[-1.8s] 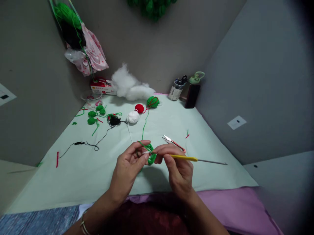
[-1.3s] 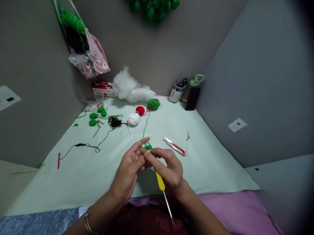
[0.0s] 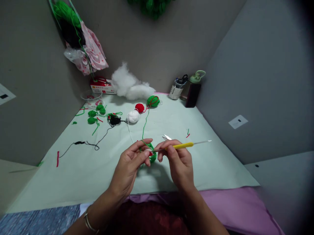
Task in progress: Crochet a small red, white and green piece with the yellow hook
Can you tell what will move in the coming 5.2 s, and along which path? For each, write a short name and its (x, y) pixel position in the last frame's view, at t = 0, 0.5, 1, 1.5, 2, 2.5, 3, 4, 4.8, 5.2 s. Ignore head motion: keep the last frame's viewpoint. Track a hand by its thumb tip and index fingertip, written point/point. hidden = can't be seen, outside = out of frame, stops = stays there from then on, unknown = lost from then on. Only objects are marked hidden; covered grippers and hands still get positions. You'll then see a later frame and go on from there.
yellow-handled crochet hook: (183, 146) (163, 181) (170, 171) (181, 150) (181, 146) (191, 159) (188, 153) (185, 149) (163, 185) (182, 155)
green, red and white crochet piece: (151, 155) (148, 148) (151, 153) (153, 154) (153, 155) (151, 154) (151, 154) (153, 154) (151, 150) (155, 155)
left hand: (152, 149)/(152, 141) (152, 150)/(150, 137) (155, 149)/(153, 139) (156, 151)/(154, 140) (155, 151)/(154, 141) (153, 152)/(152, 142) (154, 151)/(152, 140) (155, 154)/(154, 145) (154, 153)/(152, 141) (157, 153)/(155, 141)
right hand: (168, 145)/(161, 149) (154, 159)/(147, 153) (157, 153)/(149, 149) (163, 147)/(156, 148) (168, 145)/(161, 148) (167, 156)/(159, 157) (168, 152)/(160, 152) (170, 149)/(163, 153) (155, 163)/(147, 156) (165, 151)/(158, 152)

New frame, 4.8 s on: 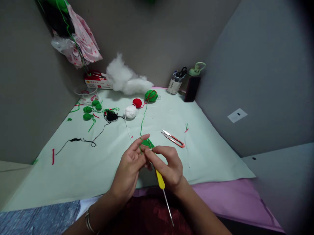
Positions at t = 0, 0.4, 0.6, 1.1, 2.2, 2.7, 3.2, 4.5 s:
yellow-handled crochet hook: (161, 181) (180, 150) (166, 174) (181, 143) (181, 159) (178, 148) (181, 141) (189, 158)
green, red and white crochet piece: (149, 146) (153, 151) (148, 148) (153, 151) (152, 154) stops
left hand: (152, 149)/(150, 136) (155, 149)/(153, 137) (153, 148)/(152, 138) (154, 148)/(154, 140) (154, 149)/(152, 137) (154, 149)/(153, 140) (153, 153)/(155, 143) (151, 149)/(152, 138)
right hand: (153, 159)/(144, 152) (162, 147)/(155, 148) (156, 153)/(149, 148) (166, 143)/(159, 145) (157, 153)/(150, 148) (161, 146)/(154, 147) (170, 142)/(164, 146) (165, 152)/(157, 150)

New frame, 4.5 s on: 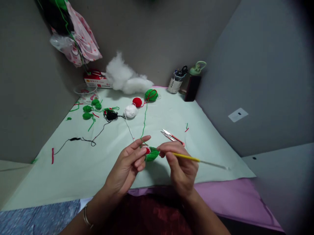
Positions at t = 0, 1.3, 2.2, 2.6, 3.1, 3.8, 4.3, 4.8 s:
yellow-handled crochet hook: (188, 157) (183, 163) (187, 150) (181, 144) (180, 143) (185, 163) (177, 150) (181, 147)
green, red and white crochet piece: (151, 153) (150, 155) (148, 153) (151, 154) (149, 165) (144, 163) (150, 160) (145, 161)
left hand: (151, 148)/(151, 137) (153, 150)/(151, 138) (150, 146)/(151, 139) (154, 149)/(154, 139) (156, 152)/(155, 140) (152, 149)/(150, 139) (154, 150)/(154, 141) (150, 147)/(149, 137)
right hand: (164, 152)/(156, 149) (162, 156)/(153, 154) (165, 147)/(158, 146) (166, 145)/(158, 145) (168, 143)/(161, 147) (161, 156)/(153, 153) (162, 147)/(155, 148) (164, 146)/(158, 147)

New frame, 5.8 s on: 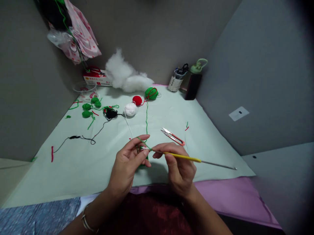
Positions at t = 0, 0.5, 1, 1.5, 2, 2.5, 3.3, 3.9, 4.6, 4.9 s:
yellow-handled crochet hook: (190, 159) (173, 170) (163, 170) (177, 145) (179, 147) (175, 144) (179, 146) (180, 173) (162, 177) (184, 149)
green, red and white crochet piece: (146, 157) (149, 161) (148, 162) (150, 157) (150, 159) (154, 160) (154, 160) (152, 161) (150, 163) (151, 159)
left hand: (150, 149)/(148, 136) (150, 146)/(150, 135) (152, 146)/(152, 135) (153, 146)/(154, 136) (153, 147)/(153, 134) (154, 149)/(152, 136) (153, 149)/(154, 141) (152, 149)/(149, 137) (151, 147)/(152, 137) (150, 146)/(151, 137)
right hand: (165, 155)/(157, 151) (158, 154)/(150, 149) (152, 152)/(146, 146) (160, 143)/(154, 143) (163, 145)/(158, 144) (162, 144)/(155, 145) (163, 144)/(158, 144) (158, 158)/(150, 154) (154, 156)/(147, 149) (165, 146)/(159, 146)

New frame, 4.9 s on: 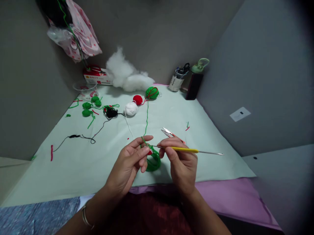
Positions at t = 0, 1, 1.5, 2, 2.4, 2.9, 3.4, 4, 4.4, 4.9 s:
yellow-handled crochet hook: (186, 150) (187, 152) (185, 145) (184, 167) (182, 144) (178, 175) (183, 149) (181, 146) (182, 140) (172, 175)
left hand: (152, 146)/(153, 137) (152, 146)/(154, 135) (152, 146)/(150, 136) (157, 150)/(148, 131) (157, 149)/(150, 132) (157, 152)/(146, 131) (153, 147)/(150, 135) (154, 149)/(152, 136) (157, 150)/(148, 130) (154, 149)/(149, 132)
right hand: (166, 147)/(161, 146) (165, 147)/(159, 145) (170, 144)/(163, 145) (162, 154)/(156, 149) (170, 143)/(164, 145) (158, 160)/(150, 155) (166, 146)/(160, 146) (165, 146)/(159, 146) (173, 142)/(165, 146) (159, 157)/(152, 151)

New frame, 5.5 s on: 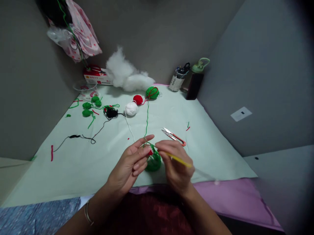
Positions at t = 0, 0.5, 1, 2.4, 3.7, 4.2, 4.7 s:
yellow-handled crochet hook: (182, 161) (181, 142) (175, 176) (182, 143) (195, 160) (187, 144) (193, 161)
right hand: (163, 151)/(156, 147) (169, 142)/(162, 144) (157, 160)/(150, 154) (165, 143)/(158, 143) (172, 152)/(164, 150) (172, 144)/(164, 146) (168, 157)/(159, 154)

